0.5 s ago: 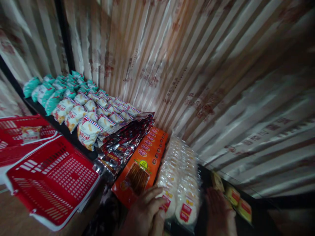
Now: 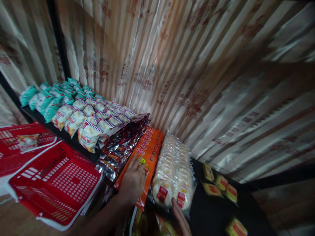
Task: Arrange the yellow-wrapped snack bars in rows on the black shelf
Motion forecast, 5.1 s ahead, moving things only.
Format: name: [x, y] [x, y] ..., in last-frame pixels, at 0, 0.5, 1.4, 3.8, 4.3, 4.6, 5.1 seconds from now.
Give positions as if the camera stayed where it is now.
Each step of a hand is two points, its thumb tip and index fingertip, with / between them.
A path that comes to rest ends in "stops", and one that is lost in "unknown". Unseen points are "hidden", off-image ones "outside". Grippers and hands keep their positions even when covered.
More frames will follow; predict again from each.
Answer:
left hand: [142, 171]/[146, 165] [148, 151]/[149, 145] [154, 145]/[150, 139] stops

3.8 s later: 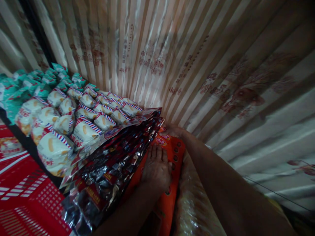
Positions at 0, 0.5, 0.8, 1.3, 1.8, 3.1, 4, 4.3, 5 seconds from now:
left hand: [171, 162]/[165, 150] [171, 162]/[164, 149] [171, 162]/[165, 150] [171, 162]/[164, 150] [170, 162]/[165, 150] [171, 162]/[165, 158] outside outside unknown
right hand: [158, 133]/[158, 130] [157, 135]/[158, 131] [156, 134]/[156, 128] [164, 134]/[160, 130] [189, 134]/[185, 133] outside/[122, 229] unknown

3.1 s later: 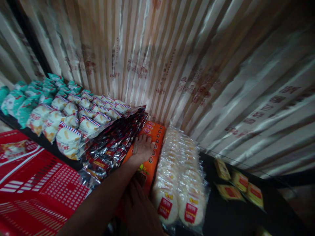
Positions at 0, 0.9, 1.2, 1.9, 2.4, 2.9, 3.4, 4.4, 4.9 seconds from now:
yellow-wrapped snack bar: [229, 192] [229, 192] [229, 192] [229, 192] [233, 194] [223, 191] [230, 180] [210, 157] [199, 149]
yellow-wrapped snack bar: [222, 169] [222, 169] [222, 169] [222, 169] [222, 169] [235, 176] [241, 183] [256, 199] [256, 199]
left hand: [153, 143]/[150, 141] [174, 189]/[182, 181] outside/[179, 225] outside [246, 224]/[237, 199] [223, 201]/[224, 195] [238, 189]/[239, 184] [215, 166]/[212, 160] [211, 161]/[211, 154]
right hand: [124, 201]/[121, 181] outside/[164, 227] outside/[210, 225] outside outside/[259, 217] [239, 188]/[227, 180] [257, 195]/[241, 183] [220, 162]/[217, 161] [205, 155]/[204, 153]

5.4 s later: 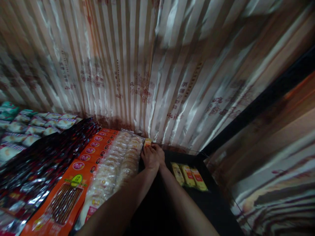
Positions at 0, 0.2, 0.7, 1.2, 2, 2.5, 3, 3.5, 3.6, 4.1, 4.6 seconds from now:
yellow-wrapped snack bar: [178, 174] [178, 174] [170, 172] [160, 187] [158, 186] [161, 176] [155, 166] [150, 154] [149, 151] [147, 148] [146, 148]
left hand: [153, 151]/[154, 147] [155, 153]/[155, 152] [168, 181]/[167, 174] [156, 206]/[152, 182] [155, 190]/[151, 183] unknown
right hand: [150, 149]/[150, 147] [159, 154]/[157, 150] [174, 178]/[166, 169] [160, 186]/[157, 177] [160, 185]/[158, 181] [165, 173]/[164, 172] [158, 176]/[157, 172] [153, 163]/[152, 158] [152, 162]/[150, 155] [151, 157]/[149, 152] [155, 160]/[153, 155]

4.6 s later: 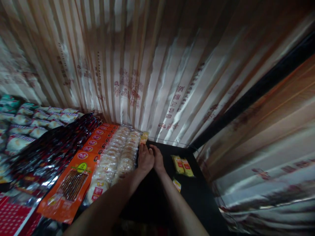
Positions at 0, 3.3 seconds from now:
yellow-wrapped snack bar: [177, 186] [141, 145]

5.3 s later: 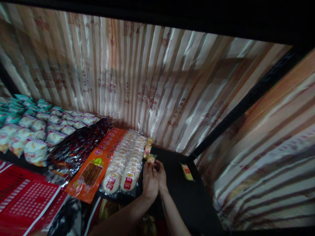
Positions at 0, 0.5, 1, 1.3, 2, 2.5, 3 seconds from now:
yellow-wrapped snack bar: [187, 172] [187, 172] [187, 172] [187, 172] [182, 170] [156, 180] [149, 163]

